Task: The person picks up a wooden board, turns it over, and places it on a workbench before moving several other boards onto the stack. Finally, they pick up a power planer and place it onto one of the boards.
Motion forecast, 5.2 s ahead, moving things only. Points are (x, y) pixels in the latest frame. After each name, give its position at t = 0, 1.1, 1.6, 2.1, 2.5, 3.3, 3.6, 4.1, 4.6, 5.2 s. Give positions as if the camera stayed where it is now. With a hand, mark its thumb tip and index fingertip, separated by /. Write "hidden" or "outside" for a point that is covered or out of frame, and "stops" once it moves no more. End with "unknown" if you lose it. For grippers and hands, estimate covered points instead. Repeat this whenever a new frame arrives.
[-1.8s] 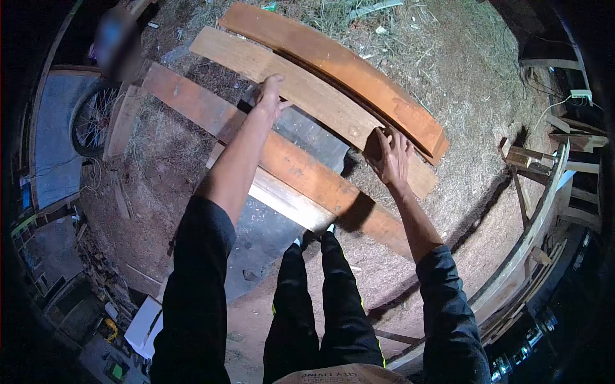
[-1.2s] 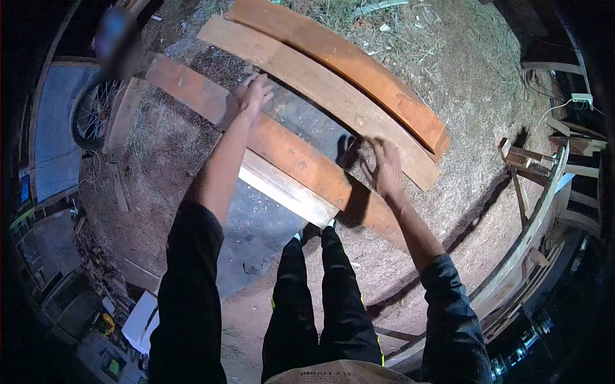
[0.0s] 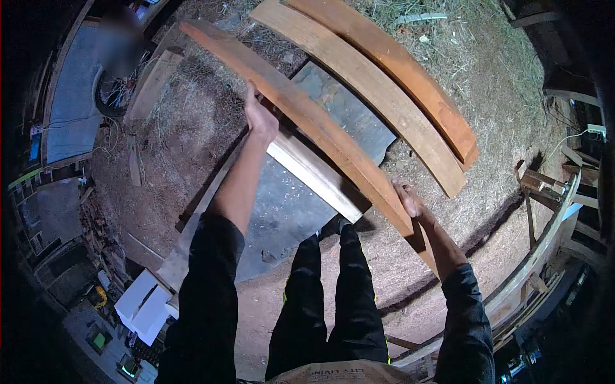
long reddish-brown board: (317, 125) (334, 118) (334, 114) (338, 110) (345, 112) (346, 121) (345, 122) (354, 115) (351, 109) (356, 115)
left hand: (244, 82)/(261, 76) (274, 63)/(282, 74) (275, 64)/(283, 72) (288, 59)/(297, 66) (294, 50)/(299, 64) (284, 79)/(293, 72) (286, 72)/(294, 72) (290, 66)/(292, 75) (289, 63)/(290, 74) (269, 115)/(253, 118)
right hand: (393, 181)/(392, 198) (402, 184)/(406, 176) (404, 167)/(412, 167) (407, 166)/(414, 167) (405, 182)/(426, 176) (404, 195)/(416, 164) (382, 189)/(403, 161) (381, 168)/(403, 149) (392, 167)/(403, 148) (362, 194)/(362, 198)

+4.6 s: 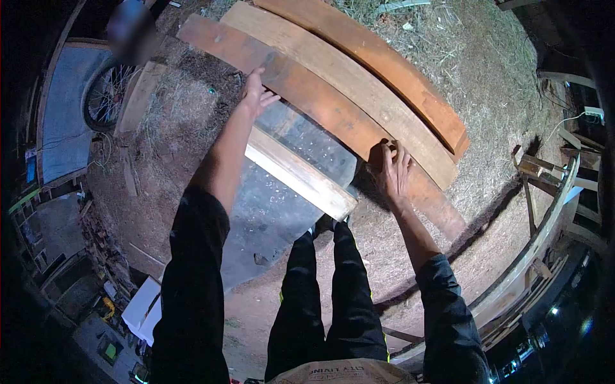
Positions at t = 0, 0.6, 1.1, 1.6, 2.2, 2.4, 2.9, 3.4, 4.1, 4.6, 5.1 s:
long reddish-brown board: (327, 108) (201, 30) stops
short pale wooden board: (298, 173) (292, 169) (306, 137) (349, 95) (365, 80) (365, 76) (354, 68) stops
orange wooden board: (375, 56) (375, 56) (375, 56) (375, 56) (375, 56) (375, 56) (373, 54) (358, 71) (321, 113) (323, 110) (324, 106)
left hand: (261, 66)/(265, 76) (249, 120)/(234, 123) (251, 94)/(243, 93) (278, 61)/(275, 54) (289, 50)/(281, 40) (296, 58)/(286, 40) (305, 88)/(280, 58) (275, 72)/(269, 69) (276, 92)/(255, 85) (287, 92)/(267, 79) (295, 88)/(277, 77)
right hand: (376, 163)/(386, 143) (347, 192)/(349, 196) (374, 166)/(375, 167) (383, 148)/(410, 122) (389, 135)/(416, 111) (389, 135)/(415, 111) (394, 92)/(415, 61) (384, 126)/(409, 90) (355, 166)/(375, 125) (355, 160)/(377, 123) (360, 154)/(372, 124)

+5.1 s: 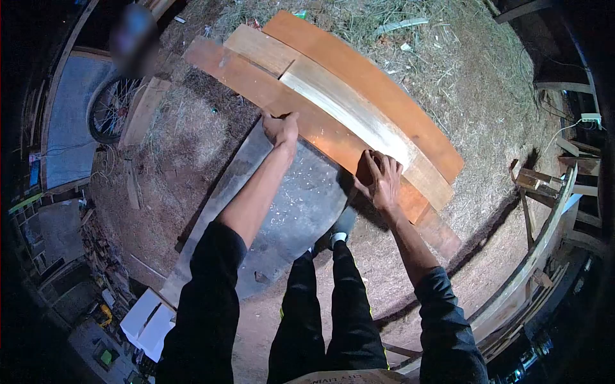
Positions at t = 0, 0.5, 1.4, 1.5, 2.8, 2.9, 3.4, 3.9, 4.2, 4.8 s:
smooth orange wooden board: (371, 84) (371, 84) (368, 64) (367, 62) (369, 60) (367, 63) (374, 54) (428, 38) (509, 82) (523, 227)
left hand: (295, 115)/(278, 103) (330, 124)/(290, 98) (345, 149)/(338, 104) (343, 148)/(337, 103) (350, 150)/(338, 104) (350, 150)/(338, 104) (356, 151)/(337, 102) (361, 151)/(338, 103) (362, 152)/(338, 104) (384, 166)/(364, 124)
right hand: (356, 180)/(368, 151) (411, 123)/(419, 110) (379, 82)/(402, 80) (378, 83)/(399, 80) (365, 75)/(370, 77) (370, 67)/(371, 73) (364, 91)/(380, 65) (405, 101)/(417, 99) (459, 145)/(460, 139) (474, 229)/(464, 226)

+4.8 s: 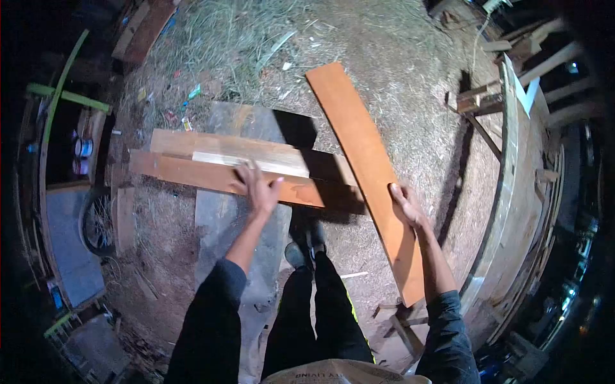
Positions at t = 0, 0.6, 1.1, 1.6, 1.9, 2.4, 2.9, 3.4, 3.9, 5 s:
smooth orange wooden board: (370, 168) (434, 240) (491, 267) (511, 244) (512, 214) (512, 182) (511, 170) (513, 162) (511, 147) (511, 148)
left hand: (286, 180)/(256, 160) (417, 196)/(406, 192) (498, 229)/(489, 227) (513, 219)/(511, 208) (511, 195)/(509, 183) (512, 170)/(510, 153) (515, 166)/(517, 140) (517, 157)/(518, 133) (517, 141)/(516, 119) (517, 140)/(517, 120)
right hand: (390, 186)/(387, 188) (422, 306)/(463, 262) (454, 327)/(483, 310) (482, 293)/(504, 281) (493, 260)/(511, 250) (497, 216)/(510, 209) (492, 222)/(504, 217) unknown

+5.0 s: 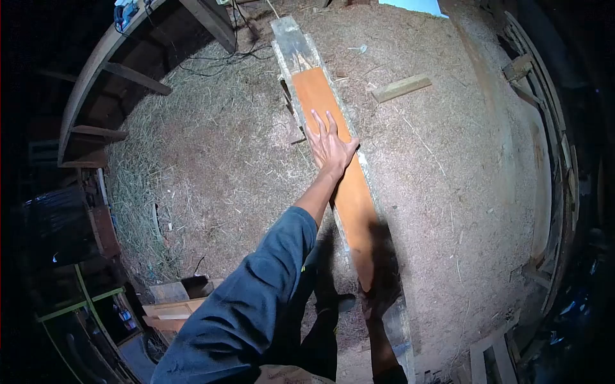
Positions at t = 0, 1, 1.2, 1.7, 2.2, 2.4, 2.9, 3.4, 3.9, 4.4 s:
smooth orange wooden board: (344, 171) (346, 180) (347, 183) (348, 188) (354, 205) (363, 210) (369, 220) (368, 219) (351, 219) (336, 210)
left hand: (355, 141)/(326, 112) (357, 145)/(329, 118) (357, 145)/(330, 118) (357, 147)/(331, 119) (341, 218)/(360, 190) (351, 207)/(367, 194) (372, 216)/(379, 191) (368, 227)/(388, 192) (342, 202)/(337, 155) (316, 165)/(295, 148)

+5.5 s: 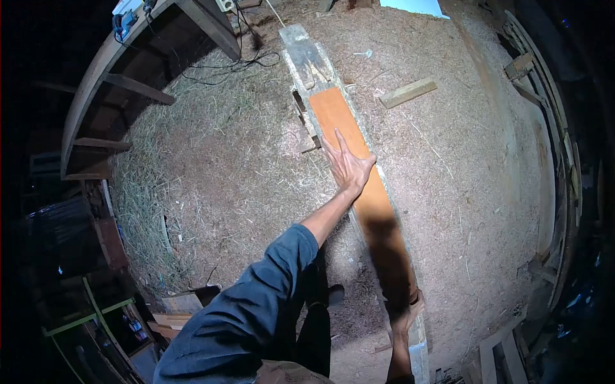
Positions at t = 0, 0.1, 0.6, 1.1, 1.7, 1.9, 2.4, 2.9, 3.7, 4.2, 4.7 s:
smooth orange wooden board: (365, 190) (365, 186) (372, 185) (369, 185) (367, 181) (368, 184) (366, 179) (363, 179) (367, 186) (376, 219) (384, 224)
left hand: (372, 158)/(332, 129) (372, 155)/(332, 128) (378, 155)/(339, 128) (376, 155)/(337, 127) (375, 149)/(335, 121) (375, 152)/(337, 123) (371, 141)/(333, 116) (370, 144)/(334, 120) (370, 142)/(337, 121) (383, 173)/(355, 143) (391, 188)/(363, 157)
right hand: (392, 295)/(407, 293) (394, 293)/(407, 291) (396, 295)/(412, 294) (398, 291)/(407, 291) (395, 288)/(408, 289) (398, 289)/(405, 291) (393, 289)/(414, 281) (383, 291)/(407, 281) (388, 285)/(400, 273) (383, 289)/(400, 271) (385, 286)/(402, 265)

